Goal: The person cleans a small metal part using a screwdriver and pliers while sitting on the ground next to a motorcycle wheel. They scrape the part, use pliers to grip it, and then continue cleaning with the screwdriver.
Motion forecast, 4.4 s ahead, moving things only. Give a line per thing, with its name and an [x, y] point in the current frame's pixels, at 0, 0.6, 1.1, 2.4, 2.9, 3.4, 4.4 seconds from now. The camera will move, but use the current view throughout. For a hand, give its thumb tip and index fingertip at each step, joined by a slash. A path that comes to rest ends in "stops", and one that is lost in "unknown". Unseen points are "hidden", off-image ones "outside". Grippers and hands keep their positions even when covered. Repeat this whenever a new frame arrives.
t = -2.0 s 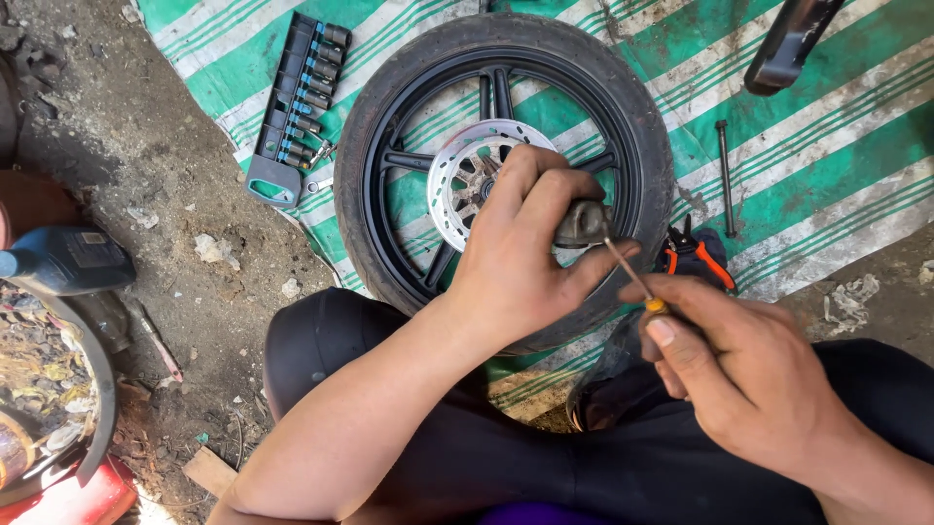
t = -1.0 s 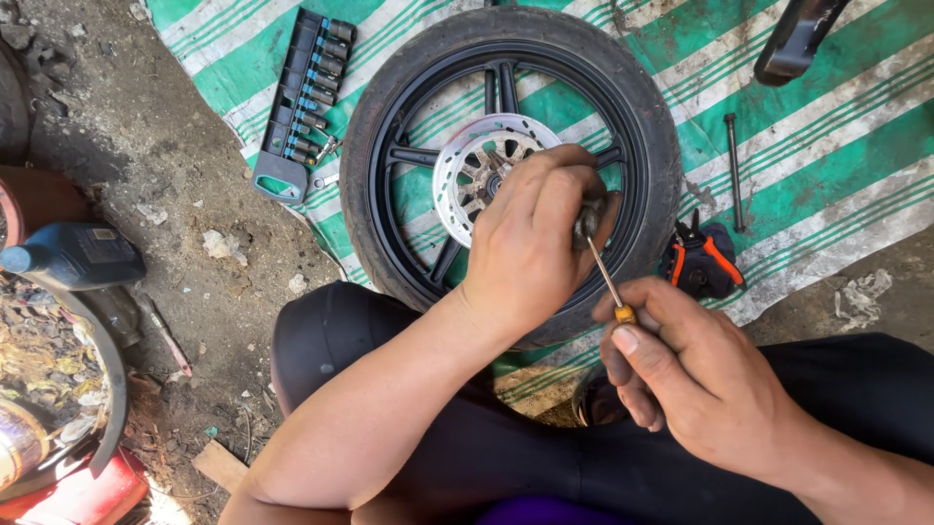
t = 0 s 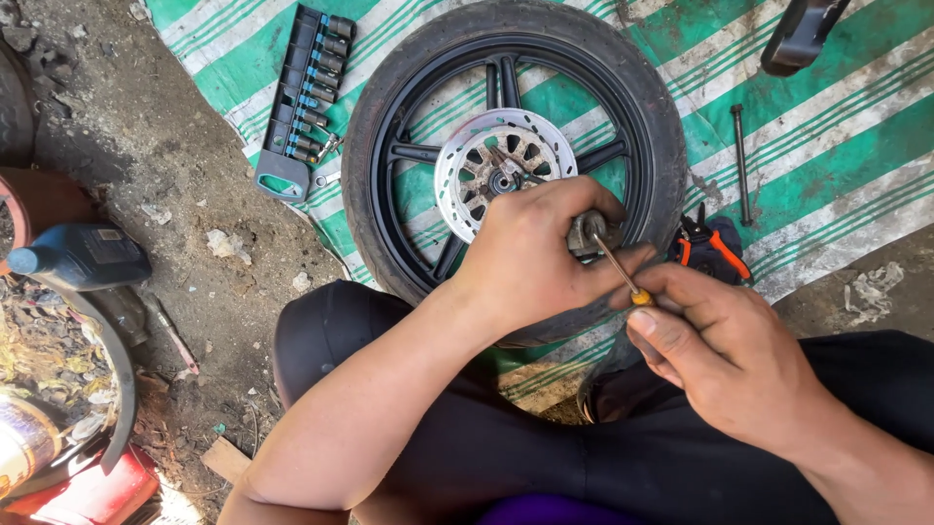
small grey metal gear housing: [590, 233] [590, 281] [587, 307] [589, 227] [590, 251] [585, 297] [589, 429]
yellow-handled hooked screwdriver: [639, 295] [661, 309] [669, 318] [643, 294] [653, 300] [656, 322] [686, 398]
left hand: [637, 255]/[611, 221] [611, 339]/[612, 300] [592, 384]/[618, 353] [600, 226]/[607, 195] [620, 295]/[621, 263] [598, 362]/[620, 337] [530, 478]/[556, 497]
right hand: [644, 322]/[617, 316] [675, 333]/[655, 342] [680, 336]/[665, 356] [651, 321]/[623, 325] [663, 324]/[636, 328] [668, 344]/[654, 359] [702, 418]/[700, 434]

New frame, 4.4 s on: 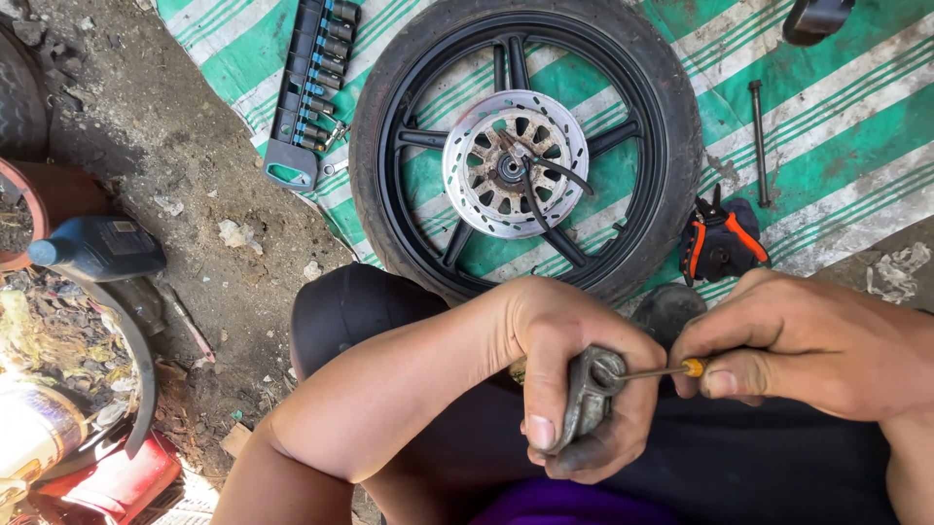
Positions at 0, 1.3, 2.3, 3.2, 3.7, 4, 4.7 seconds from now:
small grey metal gear housing: [590, 391] hidden [598, 177] [583, 171] [602, 199] [614, 223] [618, 254]
yellow-handled hooked screwdriver: [690, 367] [799, 179] [668, 274] [665, 265] [675, 271] [680, 281] [683, 301]
left hand: [530, 437]/[557, 457] [543, 215]/[534, 212] [618, 149]/[609, 93] [618, 160]/[594, 102] [613, 226]/[644, 166] [627, 265]/[661, 213] [606, 302]/[677, 235]
right hand: [706, 385]/[705, 403] [813, 202]/[798, 185] [692, 305]/[648, 292] [657, 308]/[634, 297] [680, 307]/[650, 311] [691, 311]/[653, 322] [687, 305]/[659, 356]

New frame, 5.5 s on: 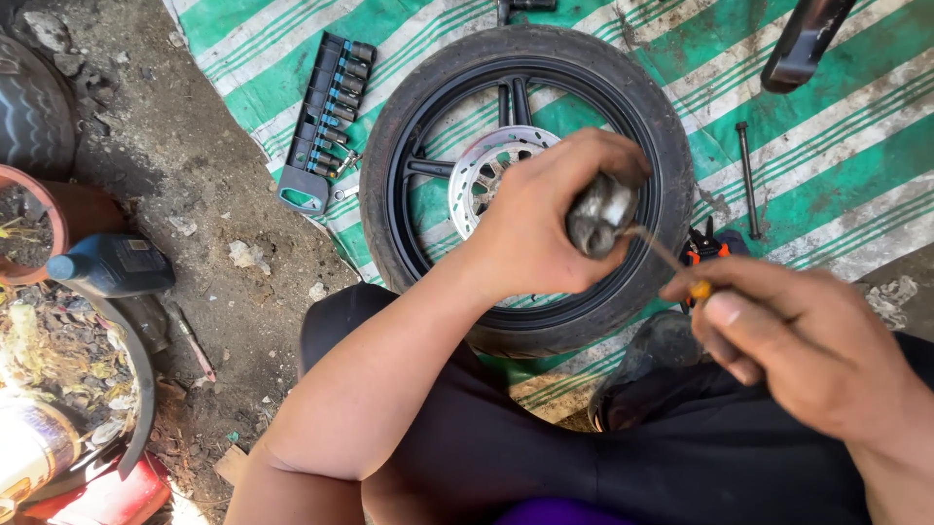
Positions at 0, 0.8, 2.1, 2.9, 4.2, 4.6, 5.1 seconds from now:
small grey metal gear housing: [600, 214] [536, 121] [531, 166] [546, 152] [525, 136] [617, 176] [537, 157]
yellow-handled hooked screwdriver: [698, 287] [535, 235] [549, 214] stops
orange-handled wire stripper pliers: [709, 252] [709, 252] [694, 254] [753, 227] [574, 368] [770, 260] [611, 372]
left hand: [617, 241]/[630, 184] [537, 103]/[549, 100] [539, 104]/[533, 131] [536, 70]/[571, 92] [508, 51]/[540, 86] [634, 210]/[632, 151] [510, 68]/[557, 115]
right hand: [723, 307]/[672, 299] [544, 254]/[537, 252] [660, 279]/[710, 250] [720, 264]/[724, 254] [659, 429]/[572, 355] [782, 329]/[733, 225] [678, 448]/[584, 372]

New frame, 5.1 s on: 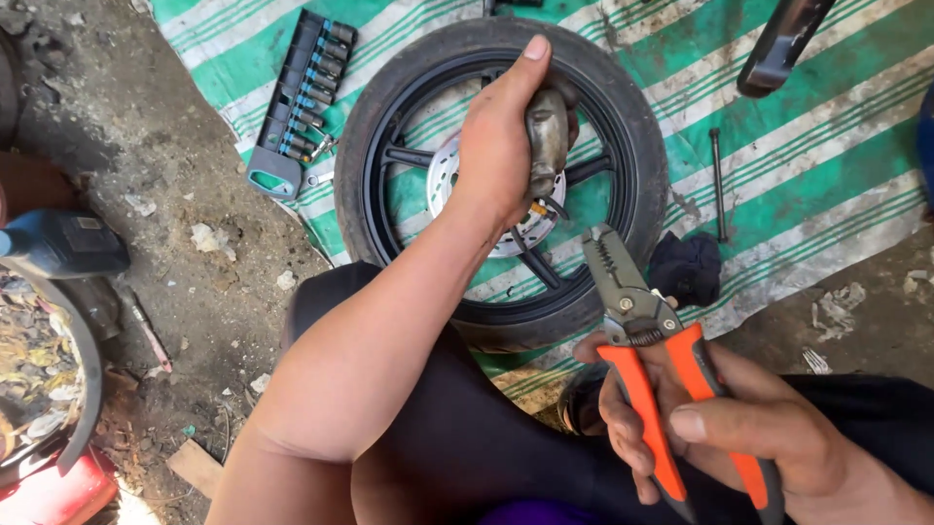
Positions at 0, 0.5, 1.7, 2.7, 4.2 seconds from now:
small grey metal gear housing: [546, 141] [585, 166] [605, 166] stops
orange-handled wire stripper pliers: [649, 338] [636, 329] [632, 321] [643, 313] [638, 313]
left hand: [526, 49]/[567, 101] [556, 70]/[604, 128] [582, 91]/[603, 140] [619, 98]/[624, 135] [607, 98]/[610, 138]
right hand: [687, 421]/[589, 353] [674, 390]/[586, 342] [658, 376]/[580, 331] [667, 371]/[590, 319] [658, 373]/[584, 326]

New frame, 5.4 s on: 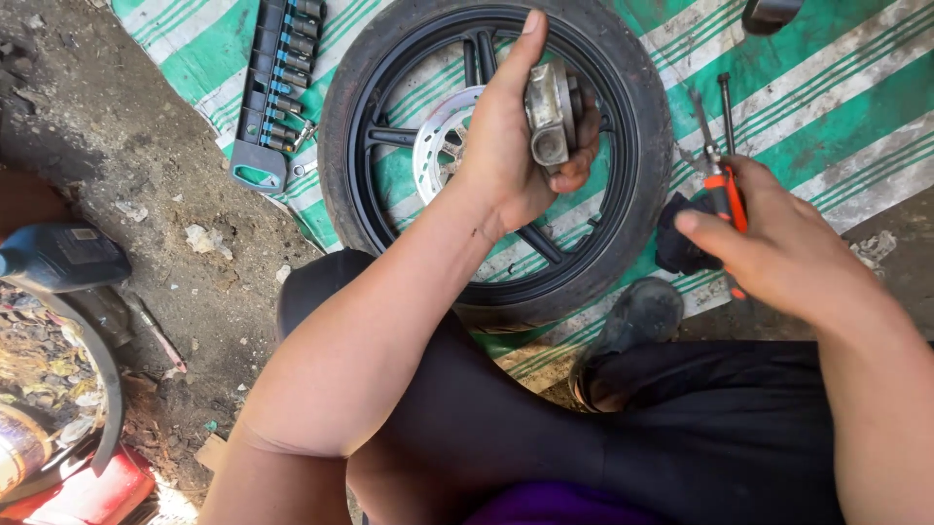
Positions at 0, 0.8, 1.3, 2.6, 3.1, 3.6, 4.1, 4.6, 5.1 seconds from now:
small grey metal gear housing: [550, 115] [588, 118] [629, 180] [758, 293] [826, 429] [933, 518] outside outside outside
orange-handled wire stripper pliers: [722, 182] [647, 205] stops
left hand: [525, 17]/[579, 105] [574, 42]/[621, 104] [622, 101]/[678, 157] [787, 259]/[807, 256] [869, 403]/[866, 422] outside outside outside outside
right hand: [693, 223]/[734, 168] [650, 153]/[669, 113] [640, 255]/[674, 161] [925, 492]/outside outside outside unknown

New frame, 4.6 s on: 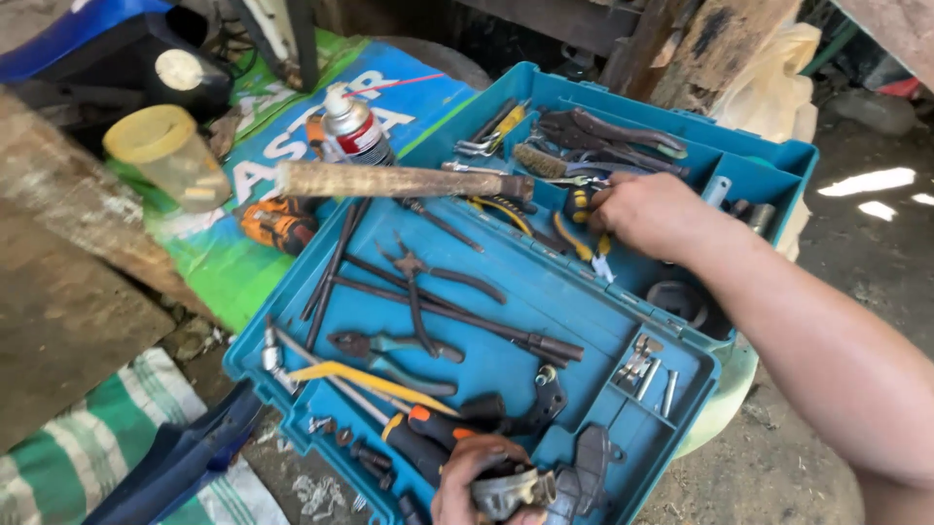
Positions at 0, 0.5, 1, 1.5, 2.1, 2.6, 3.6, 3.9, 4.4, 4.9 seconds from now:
small grey metal gear housing: [511, 491] outside outside outside outside outside outside outside outside outside
yellow-handled bent-nose pliers: [572, 236] [336, 286] outside outside outside outside outside outside outside outside
left hand: [549, 497]/[497, 449] outside/[237, 508] outside outside unknown
right hand: [609, 225]/[597, 234] [384, 290]/[358, 273] outside outside outside outside outside outside outside outside

